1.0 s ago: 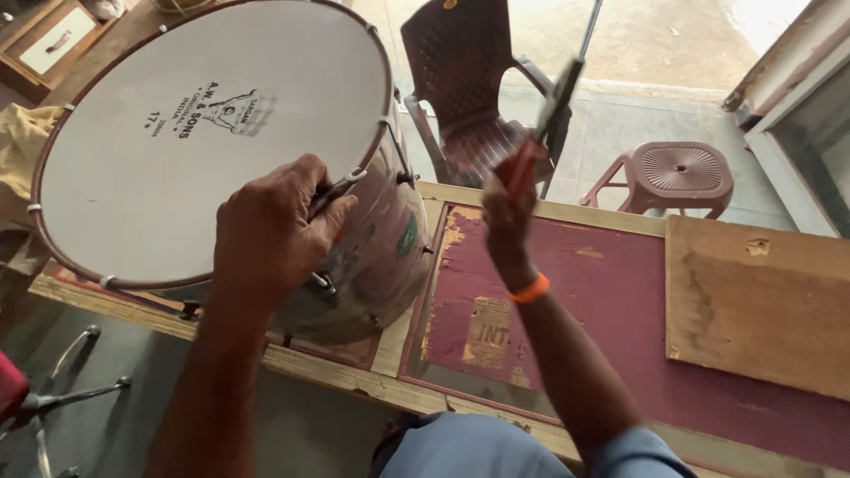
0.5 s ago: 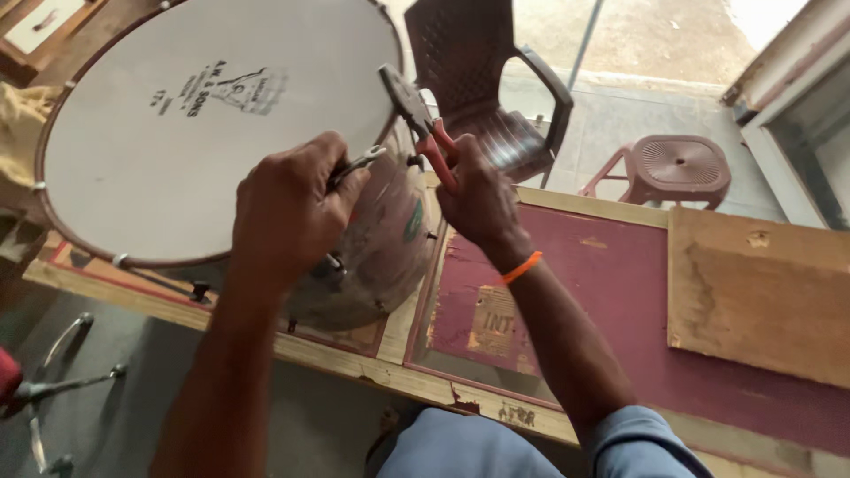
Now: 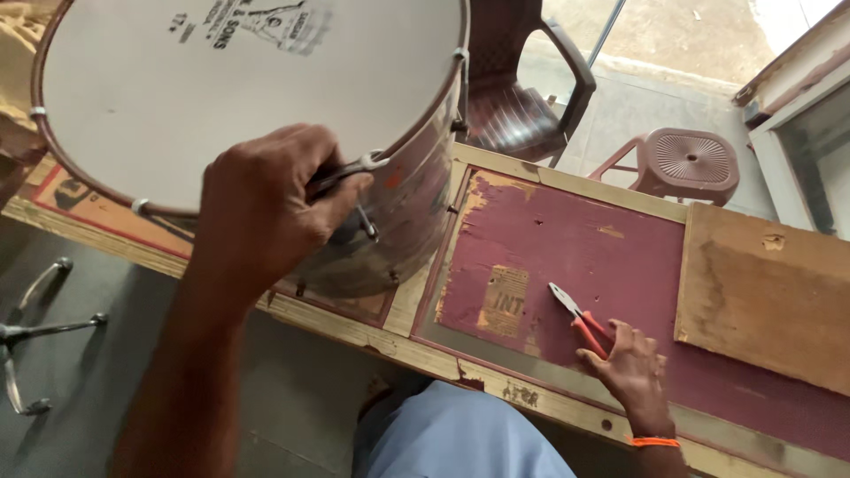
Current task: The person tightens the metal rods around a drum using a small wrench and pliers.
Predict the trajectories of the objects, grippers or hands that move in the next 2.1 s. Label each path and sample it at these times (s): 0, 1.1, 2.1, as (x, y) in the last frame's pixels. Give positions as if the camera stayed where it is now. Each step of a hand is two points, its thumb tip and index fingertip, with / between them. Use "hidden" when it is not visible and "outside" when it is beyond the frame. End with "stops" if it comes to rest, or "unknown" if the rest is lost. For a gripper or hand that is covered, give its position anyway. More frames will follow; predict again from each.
small metal wrench: (343, 173) (277, 300) (394, 345)
left hand: (360, 180)/(325, 178) (271, 303)/(294, 324) (397, 344)/(398, 353)
right hand: (578, 343)/(610, 319) outside (410, 376)/(427, 350)

